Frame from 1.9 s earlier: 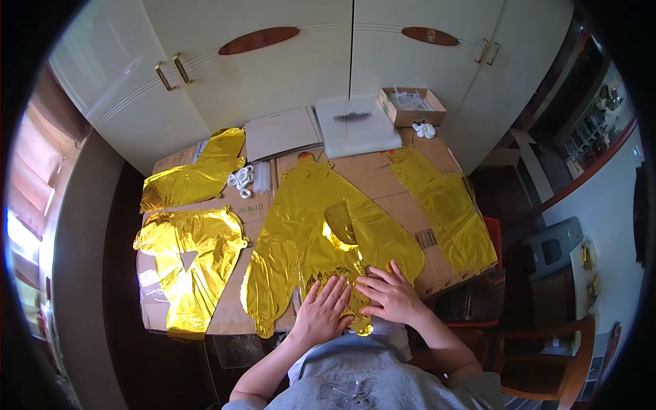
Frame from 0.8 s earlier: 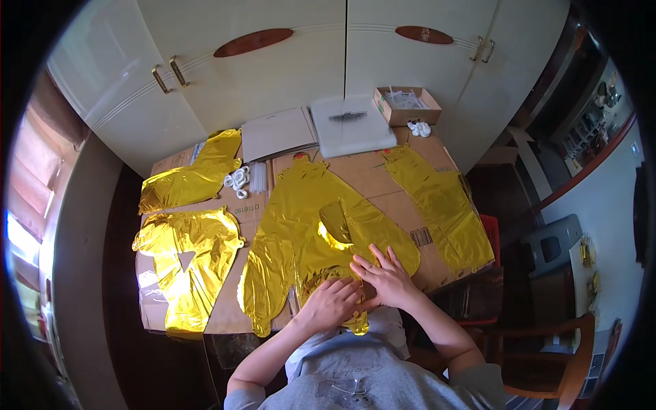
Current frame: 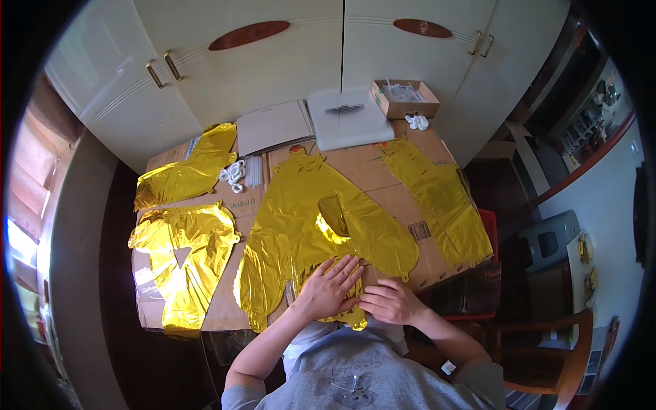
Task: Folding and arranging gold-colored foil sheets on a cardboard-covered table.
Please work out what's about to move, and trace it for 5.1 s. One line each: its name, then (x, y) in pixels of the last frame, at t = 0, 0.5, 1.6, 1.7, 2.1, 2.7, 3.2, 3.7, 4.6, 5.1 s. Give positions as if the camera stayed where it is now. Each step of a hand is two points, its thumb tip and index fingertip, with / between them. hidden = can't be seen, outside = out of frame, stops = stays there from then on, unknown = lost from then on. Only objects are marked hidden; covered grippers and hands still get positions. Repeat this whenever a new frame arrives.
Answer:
left hand: (358, 300)/(360, 266) (358, 303)/(358, 261) (362, 301)/(362, 259) (364, 300)/(364, 258) (354, 294)/(349, 260) (258, 282)/(245, 285) (304, 271)/(295, 274) (310, 272)/(301, 272) (342, 265)/(337, 259) (294, 239)/(282, 211)
right hand: (370, 311)/(363, 304) (369, 316)/(364, 312) (331, 225)/(334, 220) (330, 225)/(332, 220) (331, 226)/(330, 219) (333, 229)/(325, 225) (330, 229)/(324, 224) (330, 234)/(324, 228) (330, 244)/(318, 231) (337, 249)/(330, 238)

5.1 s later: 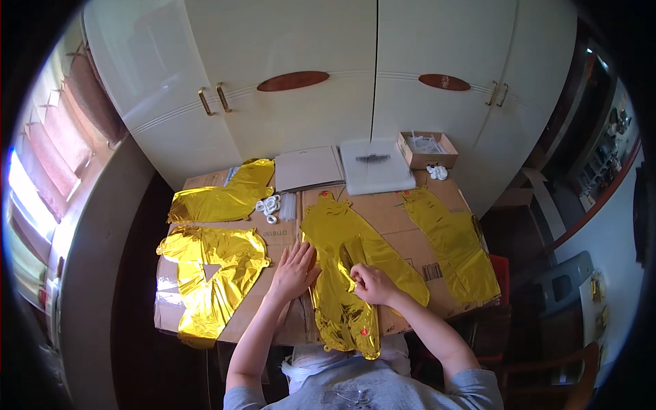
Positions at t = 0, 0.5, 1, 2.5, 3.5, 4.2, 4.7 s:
right hand: (356, 283)/(351, 272) (351, 283)/(345, 270) (355, 284)/(344, 278) (358, 288)/(349, 284) (364, 288)/(356, 285) (363, 289)/(355, 285) (337, 299)/(324, 285)

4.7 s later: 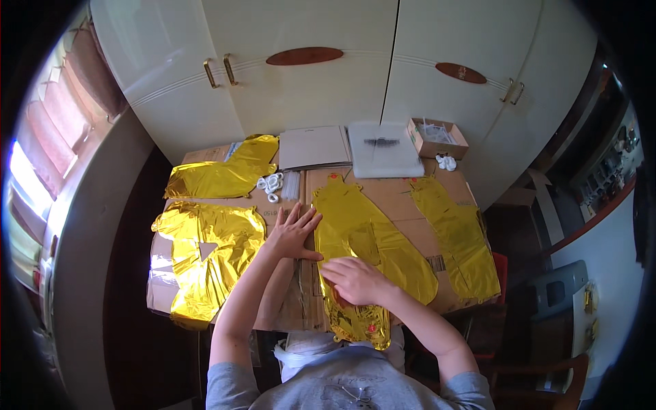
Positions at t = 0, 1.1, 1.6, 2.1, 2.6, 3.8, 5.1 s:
left hand: (320, 261)/(318, 214) (319, 224)/(311, 197) (322, 255)/(319, 229) unknown
right hand: (338, 285)/(325, 270) (331, 307)/(316, 299) unknown

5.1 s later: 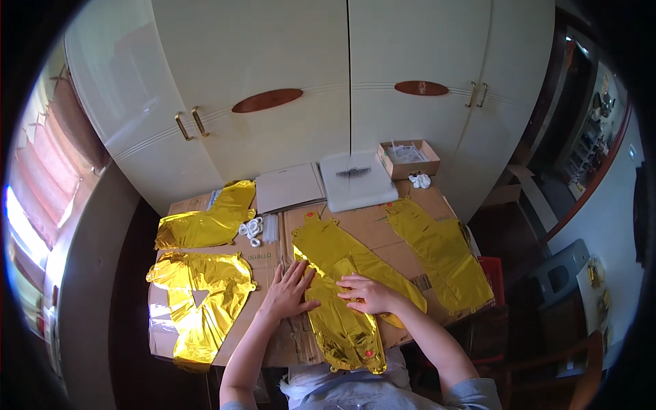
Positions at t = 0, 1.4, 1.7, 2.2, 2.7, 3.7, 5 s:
right hand: (348, 306)/(340, 297) (350, 307)/(344, 298) (317, 332)/(308, 316) (321, 336)/(309, 326) (325, 343)/(313, 334) (327, 349)/(312, 337) (320, 335)/(310, 320)

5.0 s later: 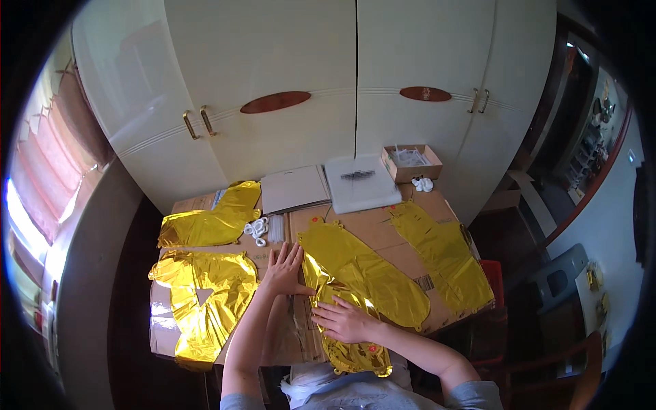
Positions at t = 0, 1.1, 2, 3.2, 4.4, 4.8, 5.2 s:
left hand: (314, 295)/(298, 246) (316, 296)/(300, 247) (316, 293)/(300, 247) (313, 276)/(299, 247) (325, 303)/(318, 270) stops
right hand: (324, 333)/(315, 318) (330, 265)/(322, 255) (328, 341)/(315, 326) (327, 342)/(317, 325) (382, 364)/(382, 363) (383, 367)/(383, 367) (382, 370)/(382, 369)

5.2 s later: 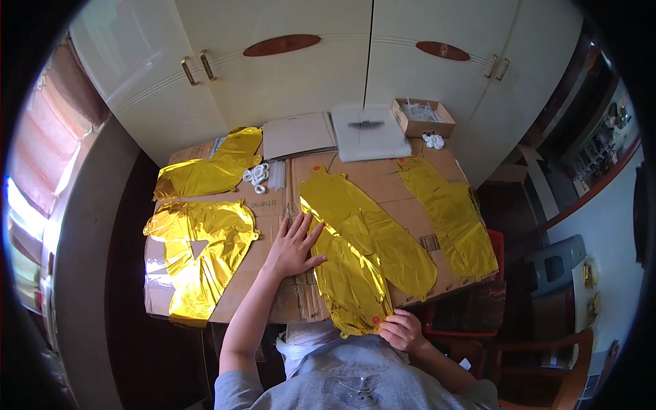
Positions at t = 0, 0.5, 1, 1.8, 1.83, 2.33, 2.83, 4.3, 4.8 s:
left hand: (325, 258)/(320, 221) (325, 258)/(320, 222) (326, 257)/(321, 221) (327, 258)/(322, 221) (327, 258)/(322, 221) (326, 260)/(320, 223) (324, 261)/(318, 224) (371, 308)/(384, 278) (366, 296)/(371, 259)
right hand: (381, 333)/(381, 332) (388, 328)/(388, 317) (336, 221)/(326, 211) (328, 211)/(321, 199) (329, 210)/(323, 198) (411, 261)/(427, 239) (415, 269)/(426, 264) (418, 263)/(427, 246) (412, 271)/(416, 264)

